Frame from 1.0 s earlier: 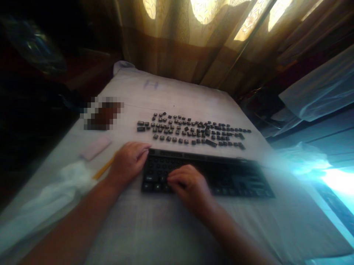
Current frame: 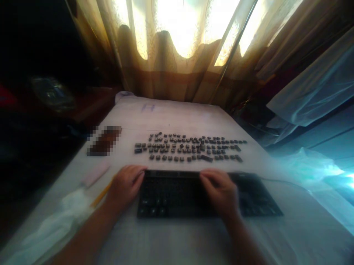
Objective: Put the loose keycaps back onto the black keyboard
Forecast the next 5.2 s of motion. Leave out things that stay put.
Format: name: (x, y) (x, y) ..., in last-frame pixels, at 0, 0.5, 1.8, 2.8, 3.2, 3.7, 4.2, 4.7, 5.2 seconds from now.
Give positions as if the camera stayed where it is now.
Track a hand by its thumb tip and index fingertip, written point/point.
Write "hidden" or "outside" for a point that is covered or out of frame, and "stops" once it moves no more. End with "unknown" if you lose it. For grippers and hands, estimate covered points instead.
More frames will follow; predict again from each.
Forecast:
small black keycap: (152, 158) (152, 158) (153, 157) (172, 200) stops
left hand: (142, 173)/(146, 169) (143, 163)/(147, 161) (153, 162)/(152, 158) (168, 203)/(169, 198) (167, 203)/(170, 199) (168, 203)/(171, 198) (167, 200)/(172, 195) (166, 202)/(171, 199) (168, 202)/(171, 199)
right hand: (204, 175)/(201, 176) (204, 174)/(200, 175) (206, 174)/(202, 175) (177, 202)/(174, 198) (175, 202)/(173, 202) stops

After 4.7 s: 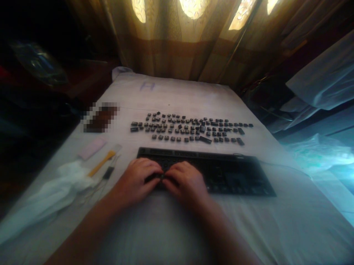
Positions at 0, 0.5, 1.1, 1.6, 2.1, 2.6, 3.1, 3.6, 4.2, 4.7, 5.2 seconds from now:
small black keycap: (154, 137) (154, 137) (154, 137) (154, 137) (154, 137) (154, 137) (154, 137) (154, 137) (154, 137) (154, 141) (146, 142)
left hand: (158, 177)/(162, 175) (159, 177)/(162, 175) (159, 178)/(162, 176) (160, 177)/(162, 177) (155, 169)/(159, 170) (135, 149)/(138, 148) (134, 149)/(138, 148) (134, 148)/(138, 147) (135, 147)/(139, 147) (135, 147)/(139, 147) (140, 149)/(143, 140)
right hand: (164, 178)/(164, 178) (167, 178)/(165, 178) (167, 178)/(164, 177) (166, 178)/(163, 179) (168, 175)/(165, 176) (175, 167)/(170, 170) (175, 162)/(171, 164) (157, 138)/(156, 135) (157, 136)/(156, 138) (154, 140)/(153, 142) (148, 142)/(144, 143)

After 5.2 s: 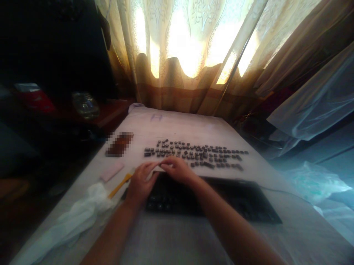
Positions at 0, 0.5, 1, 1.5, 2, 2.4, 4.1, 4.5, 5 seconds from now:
small black keycap: (159, 166) (170, 177) (174, 193) (185, 196) (185, 196) (183, 200) (181, 203) (180, 200) (181, 200)
left hand: (156, 172)/(158, 164) (168, 182)/(170, 176) (179, 198)/(170, 193) (168, 182)/(167, 182) (164, 179)/(165, 182) (163, 178)/(164, 182) outside/(225, 264) (171, 201)/(179, 201) (170, 203)/(180, 203)
right hand: (162, 166)/(158, 167) (170, 176)/(168, 185) (175, 197)/(172, 194) (186, 196)/(184, 192) (186, 196)/(183, 198) (186, 201)/(182, 199) (182, 200)/(180, 201) stops

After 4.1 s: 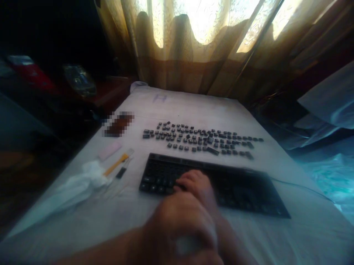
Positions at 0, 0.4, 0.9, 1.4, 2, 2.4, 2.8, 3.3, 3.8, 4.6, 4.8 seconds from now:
left hand: outside/(210, 258) (163, 184)/(172, 185) (163, 186)/(174, 187) (167, 185)/(176, 185) (165, 186)/(175, 185) (166, 187)/(176, 185) (167, 186)/(176, 186) (162, 186)/(175, 185) (152, 171)/(162, 172) (142, 157)/(149, 156) (142, 157)/(149, 156)
right hand: (177, 184)/(175, 184) (177, 185)/(175, 182) (178, 183)/(175, 182) (179, 185)/(176, 182) (180, 184)/(175, 183) (178, 183)/(174, 182) (179, 184)/(174, 183) (194, 173)/(189, 172) (194, 172)/(188, 172) (172, 147)/(172, 145) (169, 145)/(171, 144)

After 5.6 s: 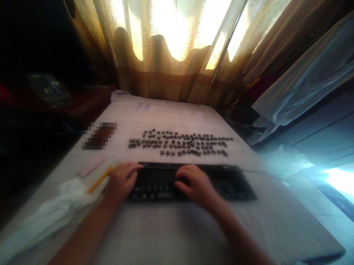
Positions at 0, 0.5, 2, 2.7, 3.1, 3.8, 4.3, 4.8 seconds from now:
small black keycap: (176, 179) (175, 187) (173, 186) (173, 186) (173, 186) hidden hidden hidden
left hand: (134, 170)/(142, 168) (135, 171)/(141, 168) (160, 201)/(174, 191) (164, 200)/(174, 192) (164, 199)/(174, 192) stops
right hand: (178, 181)/(176, 180) (176, 192)/(173, 188) (175, 189)/(171, 188) (175, 190)/(172, 188) (175, 188)/(171, 188) (190, 173)/(185, 174) (193, 169)/(189, 170) (197, 167)/(192, 169)

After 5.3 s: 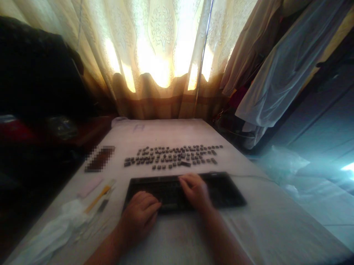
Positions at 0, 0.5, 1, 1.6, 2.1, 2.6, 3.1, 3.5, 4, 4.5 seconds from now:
small black keycap: (154, 168) (154, 168) (153, 168) (167, 187) (167, 198) (168, 199) stops
left hand: (154, 208)/(162, 206) (147, 168)/(149, 165) (154, 169)/(152, 166) (165, 188)/(165, 185) (164, 202)/(166, 198) (164, 202)/(167, 199) (167, 200)/(167, 203) stops
right hand: (182, 179)/(178, 181) (208, 165)/(206, 167) (232, 164)/(230, 166) (224, 169)/(223, 170) stops

